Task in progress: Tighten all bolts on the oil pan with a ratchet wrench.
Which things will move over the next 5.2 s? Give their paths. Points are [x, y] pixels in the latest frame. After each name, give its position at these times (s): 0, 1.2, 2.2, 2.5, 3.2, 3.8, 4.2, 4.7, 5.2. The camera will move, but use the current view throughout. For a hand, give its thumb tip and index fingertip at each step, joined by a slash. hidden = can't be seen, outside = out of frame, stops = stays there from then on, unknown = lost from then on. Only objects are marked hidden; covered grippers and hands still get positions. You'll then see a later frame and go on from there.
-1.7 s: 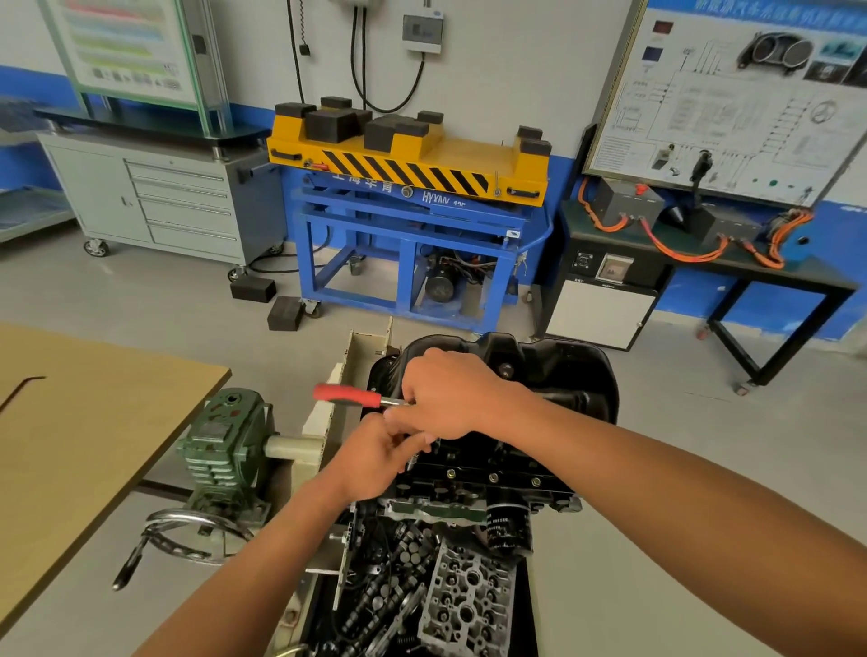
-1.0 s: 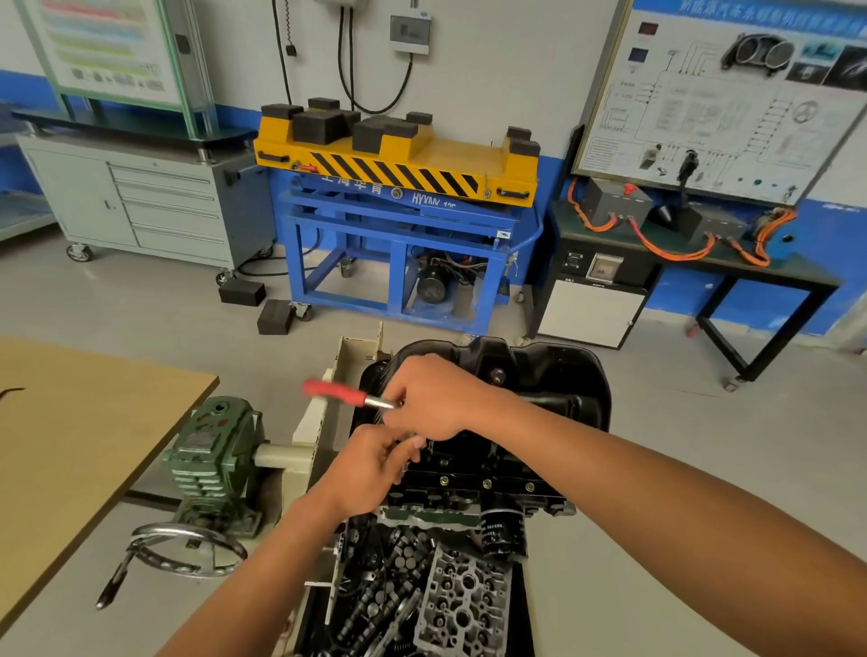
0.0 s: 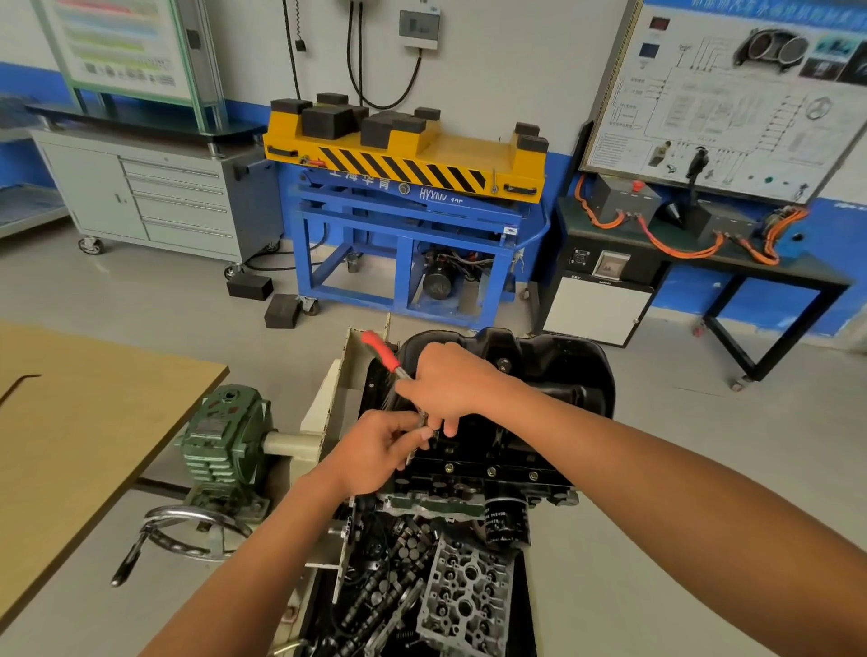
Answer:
red-handled ratchet wrench: [394, 366] [409, 462] [364, 405] [458, 460] [432, 361] [409, 469] [379, 450] [429, 361] [381, 427]
left hand: [429, 427]/[426, 443] [427, 432]/[413, 458] [426, 431]/[424, 448] [426, 433]/[426, 452] [421, 434]/[422, 450] [419, 438]/[417, 450] [417, 437]/[422, 455] [433, 420]/[420, 441] [428, 418]/[424, 441]
right hand: [402, 382]/[425, 405] [422, 442]/[428, 442] [415, 413]/[412, 423] [444, 423]/[440, 438] [417, 386]/[424, 420] [433, 423]/[411, 443] [407, 432]/[424, 431] [412, 379]/[431, 409] [427, 410]/[436, 415]

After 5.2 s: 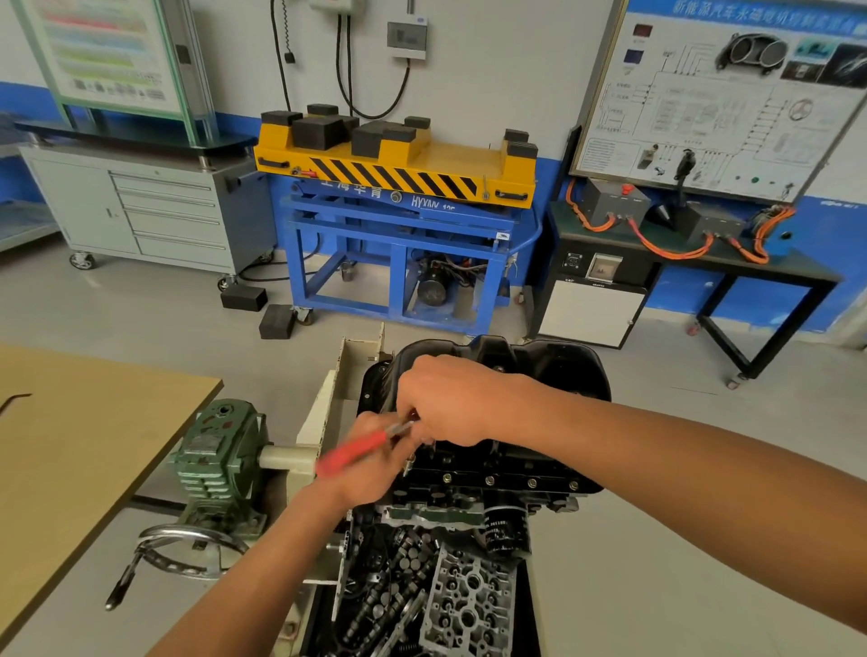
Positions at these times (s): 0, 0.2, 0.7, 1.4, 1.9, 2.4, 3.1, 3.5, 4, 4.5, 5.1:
red-handled ratchet wrench: [377, 439] [436, 455] [373, 388] [375, 389] [454, 462] [408, 377] [381, 471] [367, 458] [447, 380] [412, 484] [349, 428]
left hand: [424, 429]/[421, 452] [414, 424]/[425, 439] [428, 439]/[421, 457] [427, 435]/[426, 452] [426, 429]/[419, 456] [430, 434]/[420, 457] [415, 433]/[424, 453] [423, 437]/[412, 461] [417, 438]/[416, 457] [420, 438]/[421, 461] [412, 442]/[404, 461]
right hand: [422, 421]/[432, 426] [436, 416]/[434, 426] [391, 408]/[424, 418] [399, 418]/[422, 428] [448, 420]/[448, 431] [406, 396]/[422, 419] [425, 429]/[419, 439] [396, 442]/[425, 437] [410, 408]/[408, 426] [434, 432]/[431, 447] [373, 429]/[420, 428]

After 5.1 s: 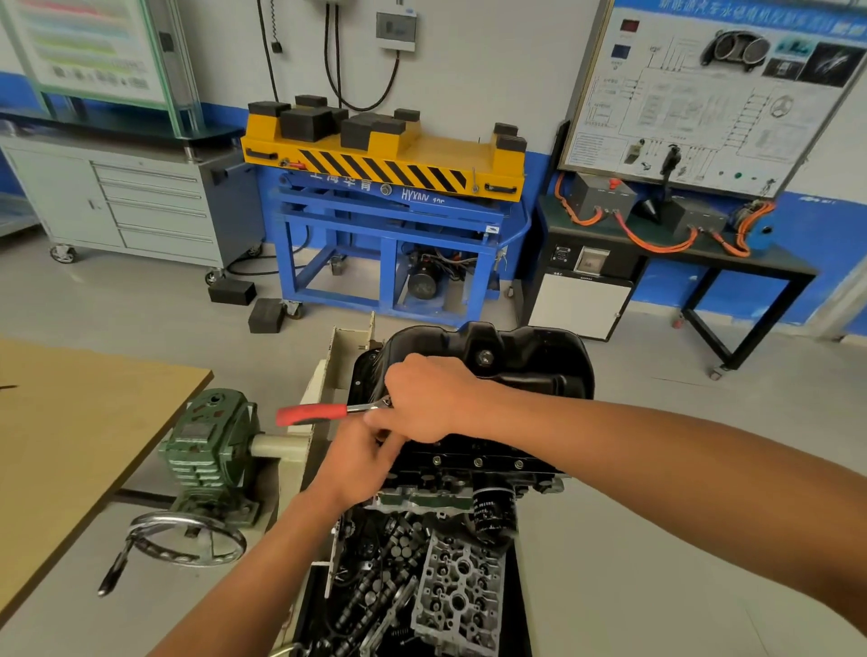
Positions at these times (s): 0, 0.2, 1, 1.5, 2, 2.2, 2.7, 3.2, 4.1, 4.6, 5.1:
red-handled ratchet wrench: [341, 410] [339, 394] [416, 444] [395, 450] [365, 443] [386, 446] [396, 435] [362, 453] [357, 346] [356, 444] [332, 348]
left hand: [403, 425]/[395, 442] [398, 423]/[383, 448] [396, 419]/[388, 437] [399, 401]/[393, 405] [377, 478]/[391, 398] [384, 438]/[371, 379] [368, 384]/[359, 390] [397, 407]/[360, 402] [380, 420]/[376, 425] [363, 418]/[358, 438] [370, 405]/[364, 432]
right hand: [364, 410]/[410, 408] [359, 395]/[403, 406] [375, 424]/[390, 413] [374, 408]/[380, 403] [380, 404]/[382, 393] [386, 402]/[384, 400] [352, 396]/[365, 398] [360, 404]/[372, 410] [348, 361]/[368, 383] [377, 390]/[378, 404] [335, 367]/[360, 363]

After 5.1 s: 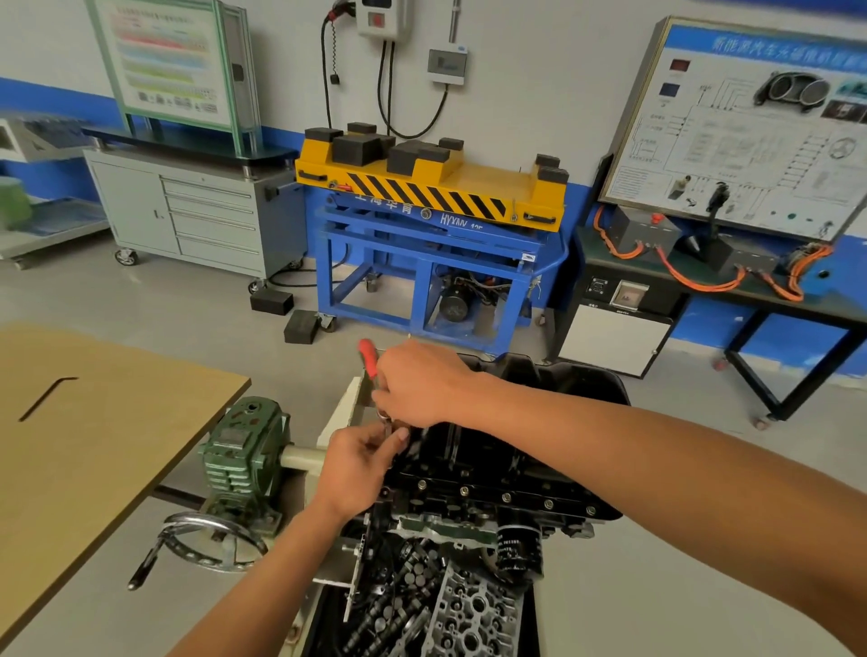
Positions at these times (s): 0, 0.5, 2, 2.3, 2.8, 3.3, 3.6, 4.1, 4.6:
red-handled ratchet wrench: [373, 370] [365, 460] [388, 457] [401, 369] [384, 453] [365, 436] [420, 367] [359, 419] [405, 463]
left hand: [404, 429]/[396, 455] [403, 432]/[399, 449] [410, 428]/[402, 454] [412, 419]/[419, 427] [415, 430]/[400, 458] [420, 433]/[403, 461] [415, 424]/[421, 433] [413, 431]/[406, 447] [411, 429]/[403, 455]
right hand: [375, 389]/[400, 388] [399, 429]/[391, 437] [403, 427]/[408, 430] [389, 389]/[405, 413] [412, 425]/[412, 432] [399, 436]/[419, 434] [399, 389]/[415, 408] [398, 423]/[414, 425] [413, 430]/[415, 439]

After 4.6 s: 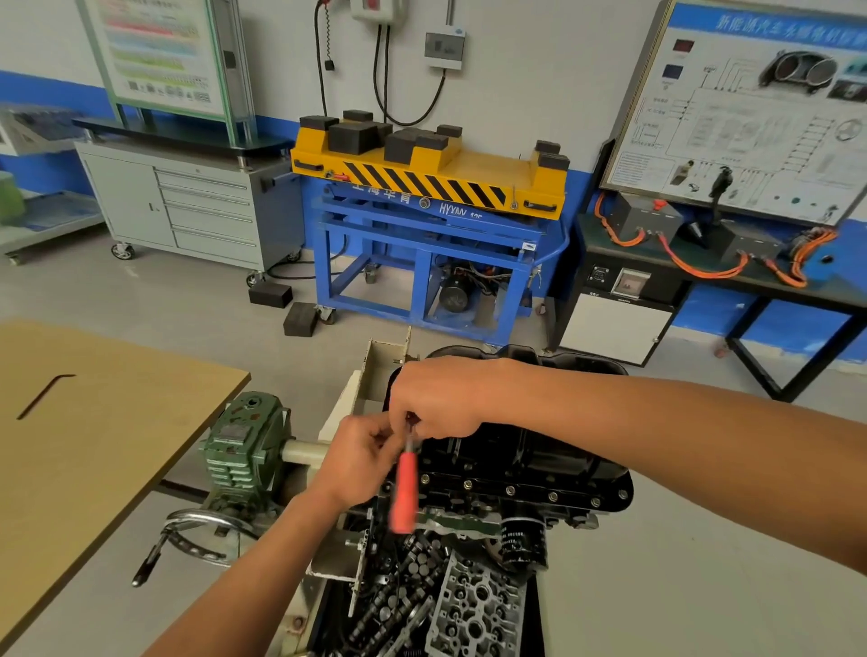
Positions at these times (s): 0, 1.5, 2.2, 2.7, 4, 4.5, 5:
red-handled ratchet wrench: [408, 459] [343, 431] [385, 365] [405, 462] [425, 455] [357, 456] [337, 432]
left hand: [413, 424]/[406, 451] [408, 432]/[396, 460] [413, 427]/[405, 447] [410, 428]/[402, 451] [404, 425]/[396, 448] [404, 438]/[403, 421] [347, 407]/[376, 402]
right hand: [415, 426]/[418, 434] [385, 432]/[411, 428] [386, 404]/[420, 423] [407, 405]/[412, 412] [399, 407]/[387, 418] [361, 436]/[388, 414] [356, 418]/[384, 405]

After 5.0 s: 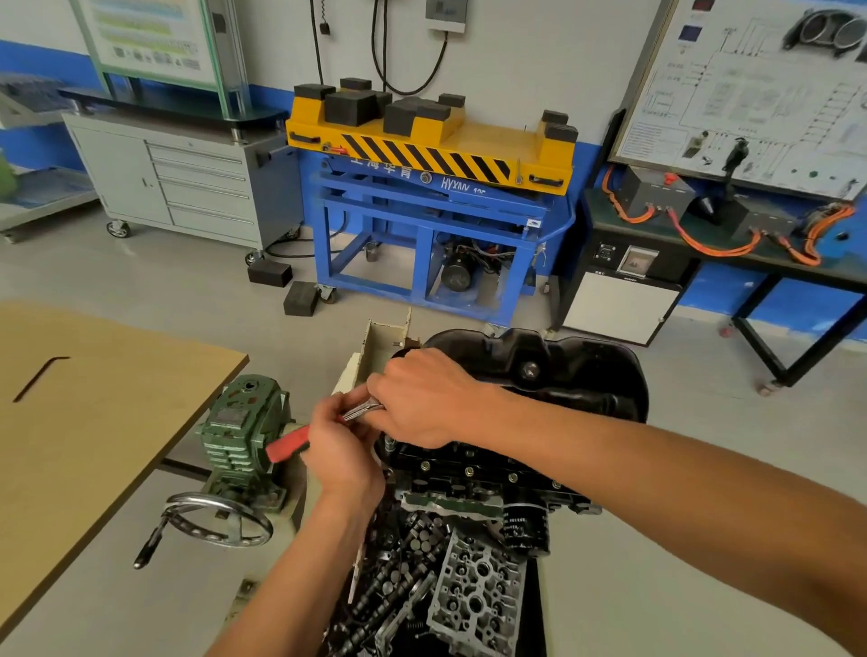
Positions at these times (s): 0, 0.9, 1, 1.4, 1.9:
red-handled ratchet wrench: [333, 421] [257, 409] [185, 410] outside outside
left hand: [344, 395]/[373, 390] [228, 407]/[247, 408] [155, 420]/[172, 412] outside outside
right hand: [353, 407]/[382, 392] [316, 386]/[321, 391] [257, 381]/[257, 386] outside outside

